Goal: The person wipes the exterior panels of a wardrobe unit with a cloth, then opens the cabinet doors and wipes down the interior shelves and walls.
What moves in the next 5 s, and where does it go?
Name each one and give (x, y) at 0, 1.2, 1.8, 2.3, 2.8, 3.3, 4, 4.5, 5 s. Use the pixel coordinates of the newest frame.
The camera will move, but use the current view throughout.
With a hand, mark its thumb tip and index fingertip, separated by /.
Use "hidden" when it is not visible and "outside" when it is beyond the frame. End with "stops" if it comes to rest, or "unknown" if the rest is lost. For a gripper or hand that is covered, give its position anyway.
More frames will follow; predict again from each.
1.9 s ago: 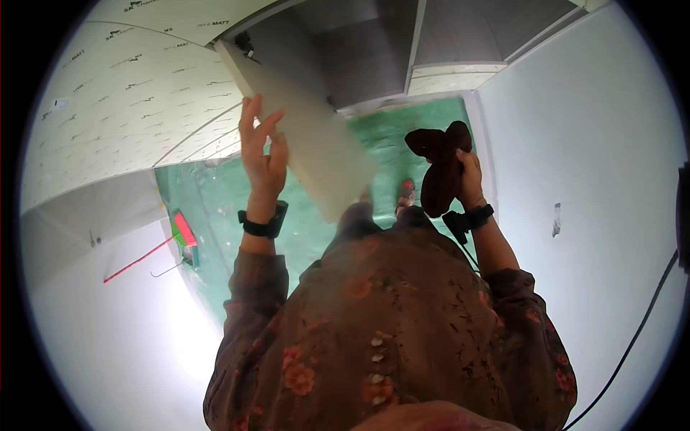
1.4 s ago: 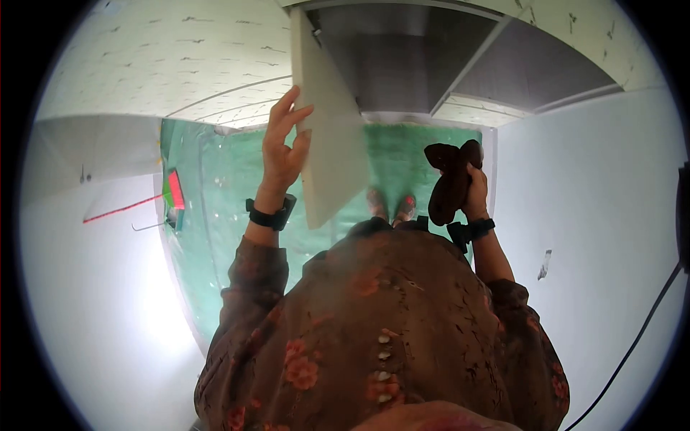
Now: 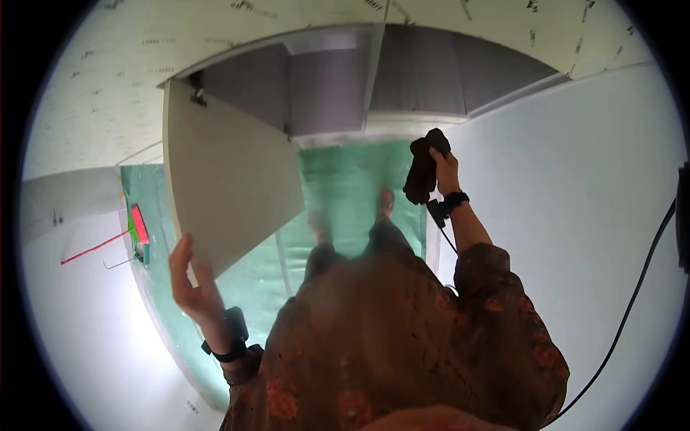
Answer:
dark brown cleaning cloth: (424, 167) (464, 78) (462, 79) (461, 88) (476, 179) (504, 293) (517, 275) (532, 254) (543, 228)
short cream cabinet door: (230, 178) (215, 186) stops
tall cream wardrobe door: (517, 22) (517, 22) (517, 22) outside hidden hidden (670, 182) stops
left hand: (198, 256)/(186, 232) (299, 161)/(297, 149) (372, 27)/(376, 21) (377, 20)/(384, 13) (411, 98)/(417, 96) (521, 258)/(521, 239) (512, 58)/(539, 46) outside outside
right hand: (432, 145)/(431, 140) (504, 61)/(476, 35) (500, 37)/(465, 26) (492, 47)/(465, 36) (469, 153)/(471, 132) (553, 269)/(531, 236) (551, 274)/(541, 263) (562, 252)/(563, 222) (578, 226)/(569, 197)

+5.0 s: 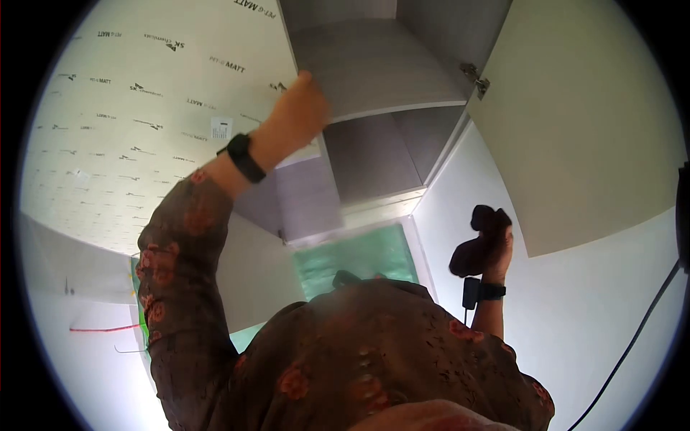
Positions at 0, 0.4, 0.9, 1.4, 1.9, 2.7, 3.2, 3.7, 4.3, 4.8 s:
dark brown cleaning cloth: (482, 241) (416, 201) (379, 171) (397, 112) (393, 89) (301, 189) (363, 60) (357, 44) (350, 48) (351, 48)
tall cream wardrobe door: (183, 86) (122, 154) (108, 272) (113, 277) (116, 267) (128, 234) stops
left hand: (303, 115)/(301, 116) (282, 250)/(282, 231) (176, 318)/(138, 358) (130, 338)/(121, 336) (124, 343)/(115, 341) (201, 251)/(201, 244) (203, 144)/(202, 141) (206, 130)/(204, 130) (203, 132)/(202, 132) (201, 137)/(199, 137)
right hand: (511, 223)/(496, 207) (434, 174)/(424, 157) (381, 144)/(362, 132) (392, 85)/(390, 70) (361, 72)/(367, 49) (261, 179)/(237, 180) (344, 40)/(352, 23) (344, 7)/(345, 8) outside (324, 45)/(330, 33)

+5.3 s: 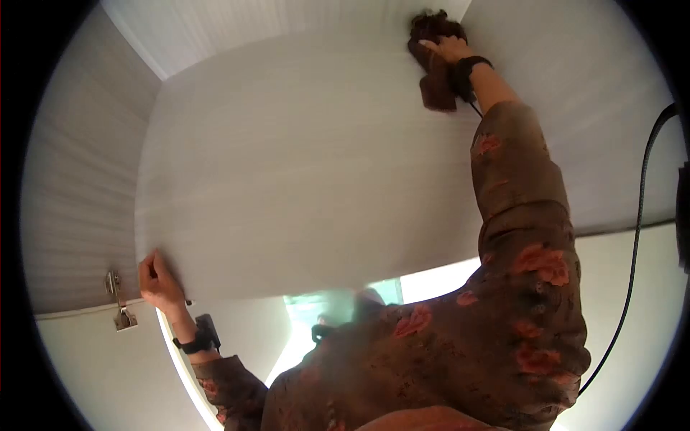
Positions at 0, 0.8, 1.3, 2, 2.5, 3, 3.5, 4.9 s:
dark brown cleaning cloth: (434, 62) (480, 190) (511, 240) (421, 154) (422, 163) hidden (490, 28) (164, 78)
left hand: (153, 252)/(152, 248) (160, 241)/(158, 234) (161, 243)/(161, 237) (161, 246)/(161, 241) (159, 249)/(160, 247) (159, 255)/(160, 253) stops
right hand: (420, 41)/(438, 38) (487, 180)/(502, 176) (529, 234)/(552, 209) (429, 182)/(444, 152) (459, 174)/(470, 165) unknown

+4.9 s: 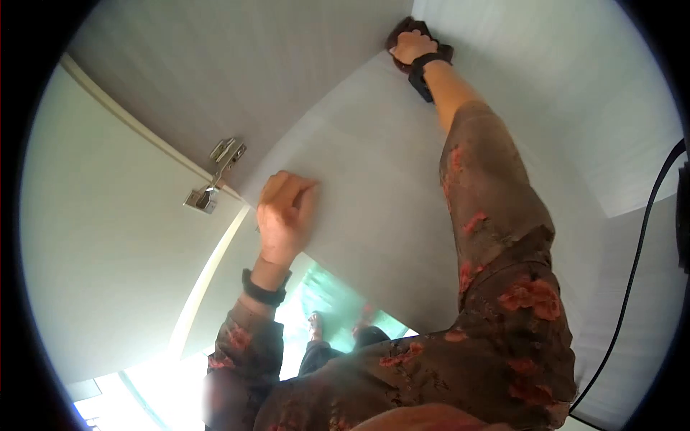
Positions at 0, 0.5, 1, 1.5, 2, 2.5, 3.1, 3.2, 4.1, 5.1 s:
dark brown cleaning cloth: (415, 41) (332, 144) (327, 156) (329, 167) (319, 178) (331, 165) (324, 175) (325, 172) (311, 174) (314, 185)
left hand: (308, 184)/(309, 184) (310, 187)/(310, 189) (248, 338)/(246, 331) unknown
right hand: (389, 47)/(402, 40) (333, 178)/(333, 155) (334, 200)/(341, 172) (332, 201)/(338, 165) (326, 210)/(343, 186) (335, 200)/(345, 167) (329, 209)/(338, 175) (327, 214)/(337, 180) (317, 212)/(326, 176) (315, 226)/(329, 177)

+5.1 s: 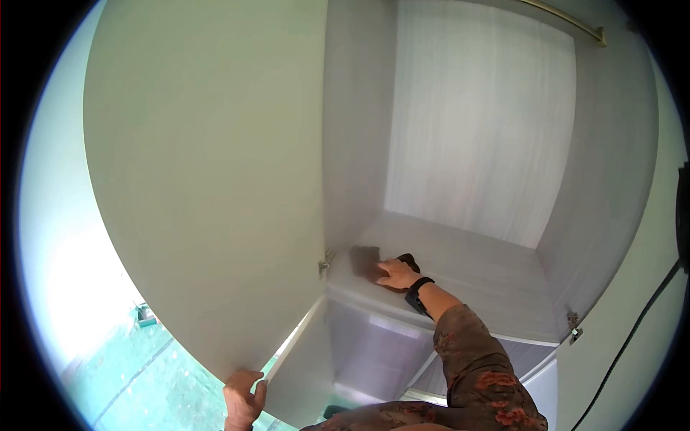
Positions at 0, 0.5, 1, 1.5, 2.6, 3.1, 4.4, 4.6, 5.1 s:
dark brown cleaning cloth: (374, 265) (375, 261) (385, 226) (350, 258) (427, 255) (359, 278) (423, 343) (416, 343) (444, 350)
short cream cabinet door: (302, 370) (304, 362) (303, 356) (302, 363) (302, 367) (303, 370) (293, 369) stops
left hand: (262, 380)/(259, 375) (269, 374)/(268, 370) (262, 373)/(261, 370) (265, 372)/(263, 369) (264, 387)/(261, 379) (255, 391)/(252, 386) (237, 397)/(232, 385) stops
right hand: (378, 280)/(378, 264) (383, 263)/(380, 252) (384, 227)/(389, 218) (348, 264)/(349, 255) (426, 260)/(426, 246) (373, 286)/(359, 276) (418, 347)/(433, 321) (411, 341)/(428, 318) (455, 343)/(468, 331)

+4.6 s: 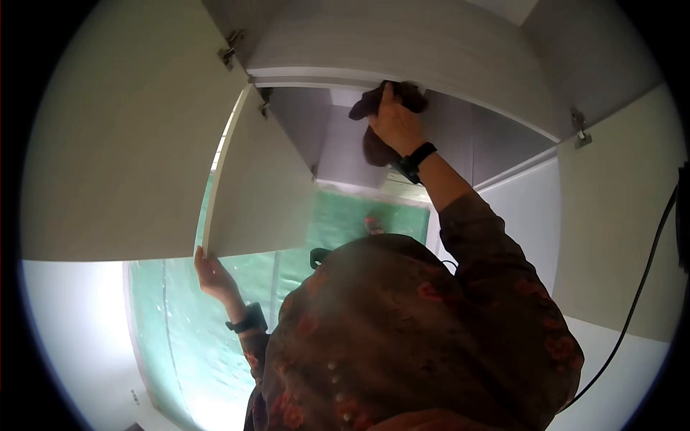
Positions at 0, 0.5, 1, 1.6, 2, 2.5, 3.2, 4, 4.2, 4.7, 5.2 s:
dark brown cleaning cloth: (379, 112) (417, 120) (397, 165) (420, 145) (417, 148) (401, 169) (457, 169) (404, 166) (411, 174) (413, 140) (426, 72)
left hand: (208, 253)/(198, 246) (211, 253)/(201, 245) (212, 255)/(200, 246) (283, 243)/(280, 236) (341, 270)/(337, 267) (360, 281)/(354, 281) (348, 228)/(346, 226) (353, 232)/(350, 229) (357, 241)/(354, 238) (343, 255)/(341, 251) (328, 256)/(325, 251)
right hand: (373, 111)/(389, 80) (430, 111)/(444, 95) (405, 156)/(406, 145) (428, 147)/(436, 133) (418, 160)/(425, 143) (401, 172)/(400, 163) (458, 162)/(464, 155) (403, 162)/(403, 155) (411, 161)/(410, 157) (415, 121)/(413, 118) (427, 69)/(433, 50)

